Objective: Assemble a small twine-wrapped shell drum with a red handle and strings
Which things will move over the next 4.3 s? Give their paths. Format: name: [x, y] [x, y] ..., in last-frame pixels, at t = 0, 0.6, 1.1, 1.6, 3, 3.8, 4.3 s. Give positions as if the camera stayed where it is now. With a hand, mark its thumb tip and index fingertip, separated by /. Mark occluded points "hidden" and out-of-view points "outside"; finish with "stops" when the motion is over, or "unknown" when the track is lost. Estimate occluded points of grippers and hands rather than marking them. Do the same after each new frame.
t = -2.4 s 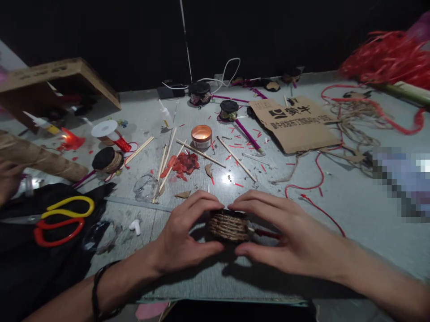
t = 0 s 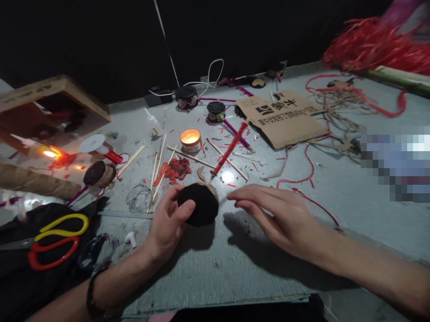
twine-wrapped drum with red handle: [200, 203] [218, 223] [218, 224] [217, 224] [211, 241] [212, 233] [212, 236]
left hand: [196, 197]/[192, 194] [220, 245]/[214, 211] [220, 240]/[211, 213] [220, 237]/[211, 214] [222, 250]/[213, 230] [216, 242]/[207, 222] [217, 246]/[212, 227]
right hand: [243, 205]/[230, 202] [225, 237]/[221, 204] [233, 222]/[230, 229] [247, 200]/[237, 201] [225, 235]/[232, 239] [247, 192]/[256, 207] [226, 235]/[230, 224]

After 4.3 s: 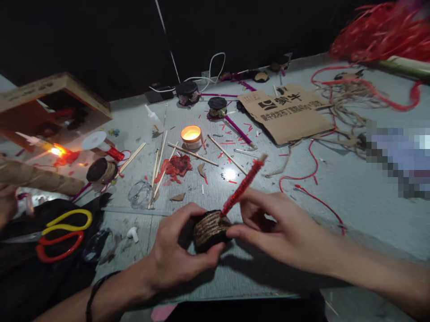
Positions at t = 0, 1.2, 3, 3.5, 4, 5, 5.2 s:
twine-wrapped drum with red handle: [212, 232] [202, 215] hidden [202, 218] [197, 205] stops
left hand: [217, 242]/[212, 223] [203, 223]/[205, 208] unknown
right hand: [226, 231]/[230, 219] [355, 138]/[327, 180] [244, 185]/[237, 181] [208, 230]/[209, 207] [201, 149]/[197, 117] [196, 148]/[191, 123] [195, 149]/[192, 124]

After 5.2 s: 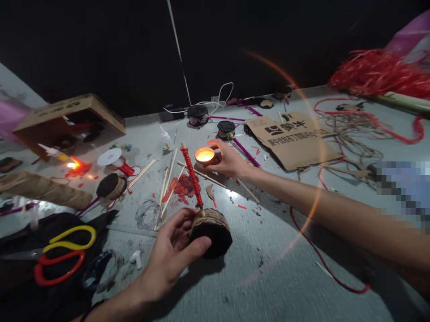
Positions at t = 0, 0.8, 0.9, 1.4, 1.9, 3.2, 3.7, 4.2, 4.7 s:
twine-wrapped drum with red handle: [211, 233] [209, 233] [206, 229] [202, 224] [200, 222] [197, 219] [198, 215] [200, 218] [206, 221]
left hand: [210, 236]/[200, 217] [208, 236]/[199, 218] [205, 232]/[195, 215] [199, 222]/[190, 208] [197, 222]/[188, 207] [193, 216]/[183, 207] [198, 212]/[186, 206] [200, 217]/[189, 208] [206, 230]/[195, 208]
right hand: [205, 169]/[203, 145] [207, 170]/[207, 146] [214, 169]/[211, 148] [262, 194]/[251, 190] [263, 212]/[254, 211] [270, 219]/[249, 213] unknown

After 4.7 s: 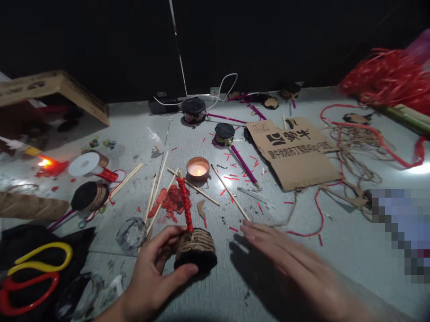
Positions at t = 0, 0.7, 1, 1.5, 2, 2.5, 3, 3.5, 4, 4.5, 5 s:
twine-wrapped drum with red handle: [196, 251] [224, 279] [222, 298] [220, 293] [221, 288] [222, 297] [223, 302] [228, 306] outside [228, 289] [224, 304]
left hand: [194, 264]/[185, 233] [226, 294]/[213, 253] [223, 320]/[213, 268] [225, 320]/[216, 270] [216, 292]/[219, 270] [217, 302]/[219, 279] [219, 311]/[223, 290] [220, 311]/[223, 287] [215, 314]/[222, 298] outside/[217, 270] [217, 319]/[213, 267]
right hand: [276, 260]/[249, 240] [217, 316]/[215, 246] outside/[206, 289] [226, 319]/[217, 278] [238, 295]/[225, 282] [241, 299]/[227, 292] [239, 314]/[224, 297] outside/[233, 294] outside/[221, 317] unknown

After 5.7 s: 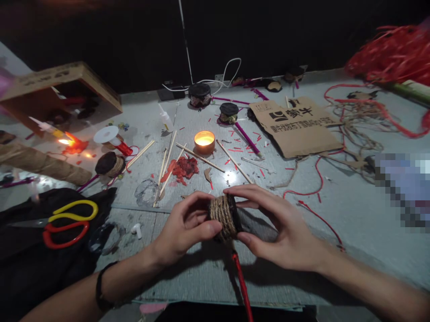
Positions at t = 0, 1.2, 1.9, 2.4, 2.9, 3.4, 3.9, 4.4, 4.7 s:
twine-wrapped drum with red handle: [224, 216] [223, 247] [223, 250] [222, 241] [213, 223] [212, 216] [206, 204] [220, 204] [227, 204]
left hand: [225, 226]/[218, 204] [237, 285]/[236, 269] [237, 304]/[256, 257] [239, 278]/[250, 250] [214, 211]/[238, 227] [203, 202]/[220, 243] [197, 194]/[215, 223] [213, 206]/[232, 213] [223, 218]/[231, 221]
right hand: [237, 233]/[227, 195] [232, 270]/[210, 223] [231, 279]/[209, 219] [226, 261]/[211, 217] [247, 207]/[234, 209] [238, 222]/[234, 223] [273, 197]/[266, 204] [242, 204]/[234, 187] [241, 206]/[232, 186]

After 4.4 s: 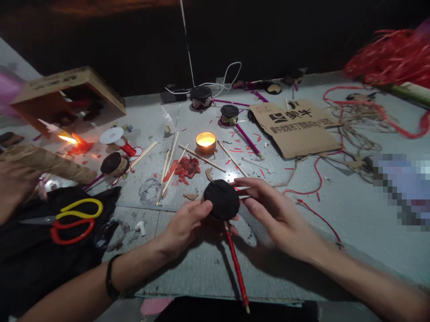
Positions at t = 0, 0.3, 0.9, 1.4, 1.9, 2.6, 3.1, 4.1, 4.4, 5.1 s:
twine-wrapped drum with red handle: [221, 201] [228, 201] [227, 208] [238, 204] [240, 203] [236, 222] [232, 217] [221, 212] [219, 212] [220, 215]
left hand: [214, 202]/[233, 210] [224, 214]/[231, 217] [230, 232]/[217, 199] [228, 244]/[223, 197] [225, 242]/[235, 213] [229, 237]/[226, 207] [229, 235]/[217, 208] [225, 230]/[215, 205] [221, 233]/[209, 209] [221, 236]/[211, 208]
right hand: [242, 201]/[234, 185] [241, 203]/[233, 184] [235, 224]/[231, 192] [247, 212]/[235, 182] [248, 221]/[235, 184] [237, 245]/[219, 214] [229, 232]/[226, 219] [230, 230]/[218, 211] [228, 233]/[216, 208] [228, 237]/[220, 201]

